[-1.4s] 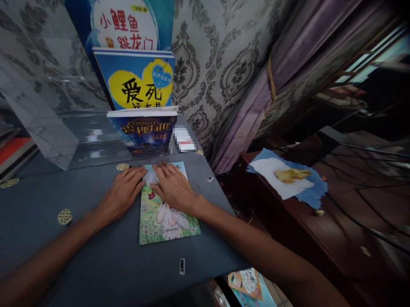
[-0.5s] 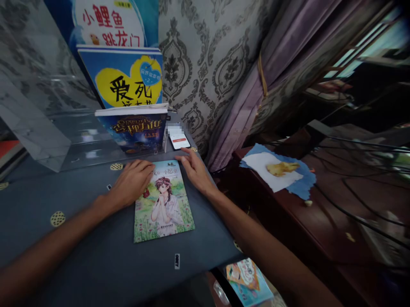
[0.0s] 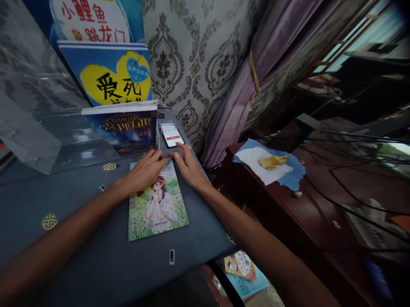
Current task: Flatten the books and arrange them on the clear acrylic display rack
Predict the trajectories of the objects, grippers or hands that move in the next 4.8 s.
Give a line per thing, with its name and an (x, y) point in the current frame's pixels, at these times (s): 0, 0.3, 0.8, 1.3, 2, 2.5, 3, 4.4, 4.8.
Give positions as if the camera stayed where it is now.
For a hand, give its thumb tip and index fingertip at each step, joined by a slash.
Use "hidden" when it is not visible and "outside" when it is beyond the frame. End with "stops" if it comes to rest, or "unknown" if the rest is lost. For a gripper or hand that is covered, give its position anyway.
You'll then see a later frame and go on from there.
left hand: (159, 166)/(170, 160) (157, 166)/(171, 163) (159, 171)/(176, 166) (158, 175)/(177, 174) (164, 189)/(180, 189) (170, 210)/(181, 204) (173, 234)/(186, 220) (160, 257)/(176, 246) (154, 264)/(169, 249)
right hand: (174, 154)/(173, 144) (174, 154)/(172, 143) (176, 150)/(172, 146) (175, 152)/(171, 150) (175, 152)/(168, 161) (170, 157)/(165, 166) (170, 170)/(166, 176) (184, 246)/(172, 233) (179, 253)/(166, 243)

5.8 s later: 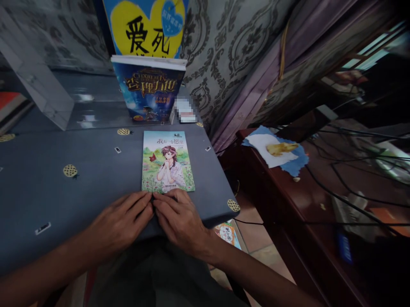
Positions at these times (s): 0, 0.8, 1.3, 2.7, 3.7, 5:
light green book with a girl on the cover: (167, 159) (167, 163) (166, 164) (163, 162) (152, 145) (150, 134)
left hand: (140, 216)/(153, 207) (154, 163)/(157, 157) (152, 154)/(153, 145) (149, 139)/(150, 135) (139, 156)/(138, 146) (141, 152)/(129, 131)
right hand: (156, 210)/(148, 207) (173, 170)/(168, 162) (166, 160)/(162, 150) (177, 149)/(183, 133) (173, 151)/(166, 145) (174, 154)/(171, 148)

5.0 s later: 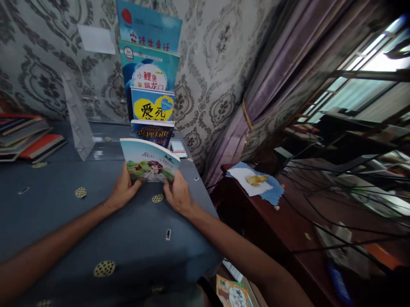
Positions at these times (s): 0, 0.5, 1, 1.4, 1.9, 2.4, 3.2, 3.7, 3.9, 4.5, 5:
light green book with a girl on the cover: (150, 164) (149, 164) (147, 164) (148, 165) (146, 166) (145, 165) (154, 135) (155, 132) (155, 136) (153, 140) (154, 139)
left hand: (141, 178)/(135, 161) (141, 177)/(136, 163) (141, 176)/(136, 162) (141, 176)/(136, 164) (139, 177)/(135, 168) (138, 174)/(135, 168) (140, 143)/(136, 134) (140, 141)/(137, 130) (139, 144)/(137, 133) (139, 143)/(132, 141) (139, 143)/(135, 143)
right hand: (167, 180)/(164, 174) (168, 180)/(164, 175) (168, 180)/(164, 175) (168, 179)/(165, 174) (169, 176)/(164, 171) (169, 173)/(164, 172) (170, 139)/(168, 140) (170, 136)/(170, 138) (169, 140)/(168, 140) (169, 145)/(169, 136) (170, 143)/(165, 144)

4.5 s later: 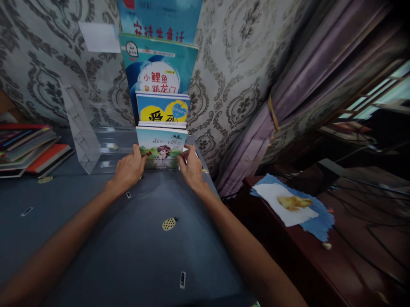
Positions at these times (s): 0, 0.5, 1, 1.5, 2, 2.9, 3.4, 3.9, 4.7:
left hand: (145, 156)/(138, 153) (145, 156)/(141, 155) (145, 156)/(142, 155) (145, 157)/(141, 155) (145, 156)/(141, 154) (144, 159)/(139, 154) (140, 164)/(141, 154) (125, 180)/(133, 172) (123, 180)/(131, 177)
right hand: (180, 157)/(180, 147) (181, 156)/(176, 155) (181, 155)/(176, 155) (181, 155)/(178, 145) (180, 156)/(179, 147) (180, 160)/(178, 153) (175, 165)/(179, 162) (164, 176)/(162, 163) (161, 176)/(156, 173)

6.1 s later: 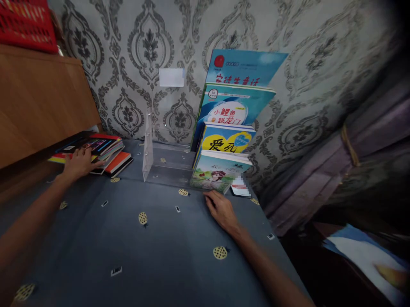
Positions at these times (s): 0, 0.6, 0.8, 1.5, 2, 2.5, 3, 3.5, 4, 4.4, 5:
black book with colorful pictures and blue edge: (83, 148) (87, 148) (90, 158) (141, 235) (158, 243) (180, 258) (180, 255) (184, 262) (184, 263) (184, 263) (184, 269)
left hand: (106, 156)/(91, 148) (105, 152)/(98, 155) (102, 169)/(99, 163) (167, 265)/(164, 242) (139, 224)/(139, 213) (162, 231)/(165, 217) (162, 232)/(165, 217) (162, 233)/(164, 219) (178, 295)/(183, 248) (191, 303)/(189, 250) (152, 301)/(165, 285)
right hand: (207, 197)/(201, 195) (207, 198)/(201, 196) (207, 198)/(201, 196) (206, 200)/(200, 199) (169, 241)/(164, 231) (167, 256)/(165, 229) (198, 263)/(193, 233) outside/(201, 254) outside/(200, 258) (211, 305)/(206, 257) (161, 297)/(159, 263)

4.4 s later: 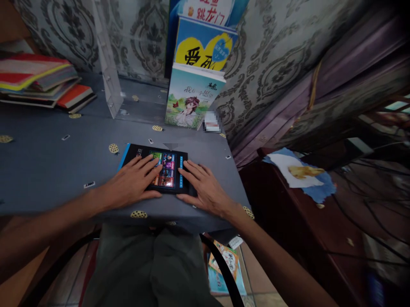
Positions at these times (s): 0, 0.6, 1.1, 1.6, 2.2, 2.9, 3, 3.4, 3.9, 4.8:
black book with colorful pictures and blue edge: (154, 170) (156, 169) (157, 170) (156, 170) (158, 169) (158, 169) (159, 169) (158, 170) (157, 170) (164, 131)
left hand: (161, 195)/(162, 167) (128, 197)/(140, 189) (123, 198)/(134, 190) (131, 193)/(134, 186) (158, 192)/(155, 186) (177, 189)/(177, 179) (177, 188)/(177, 179) (177, 192)/(176, 182) (130, 159)/(136, 149) (142, 143)/(143, 142)
right hand: (177, 195)/(176, 170) (134, 190)/(133, 175) (128, 167)/(123, 154) (134, 178)/(132, 160) (183, 162)/(178, 151) (187, 170)/(177, 165) (191, 175)/(180, 170) (184, 195)/(178, 174) (185, 194)/(178, 175) (201, 130)/(196, 123)

